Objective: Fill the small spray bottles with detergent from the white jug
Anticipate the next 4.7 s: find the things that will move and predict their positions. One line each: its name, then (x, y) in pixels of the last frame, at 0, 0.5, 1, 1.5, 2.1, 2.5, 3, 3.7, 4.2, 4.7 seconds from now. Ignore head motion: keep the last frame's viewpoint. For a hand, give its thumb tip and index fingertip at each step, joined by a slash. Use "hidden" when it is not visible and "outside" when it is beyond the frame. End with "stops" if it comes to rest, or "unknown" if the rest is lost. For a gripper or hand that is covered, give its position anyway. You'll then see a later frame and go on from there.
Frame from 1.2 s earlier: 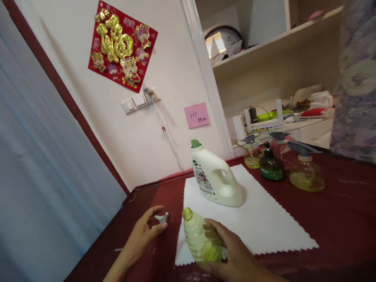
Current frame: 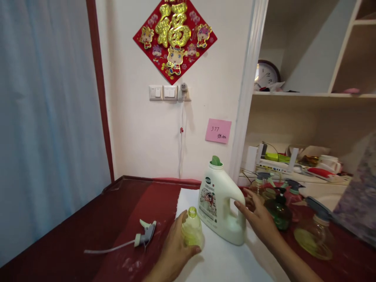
white detergent jug with green spout: (220, 205) (231, 202) (270, 227) (278, 226) (271, 218) (271, 215) (270, 213) (272, 212) (273, 211) (274, 210)
right hand: (237, 199)/(241, 189) (235, 186)/(242, 179) (253, 230)/(254, 206) (246, 235)/(244, 212) (241, 230)/(237, 211) (241, 226)/(236, 210) (240, 228)/(236, 210) (241, 225)/(238, 209) (242, 225)/(239, 209) (244, 226)/(239, 210)

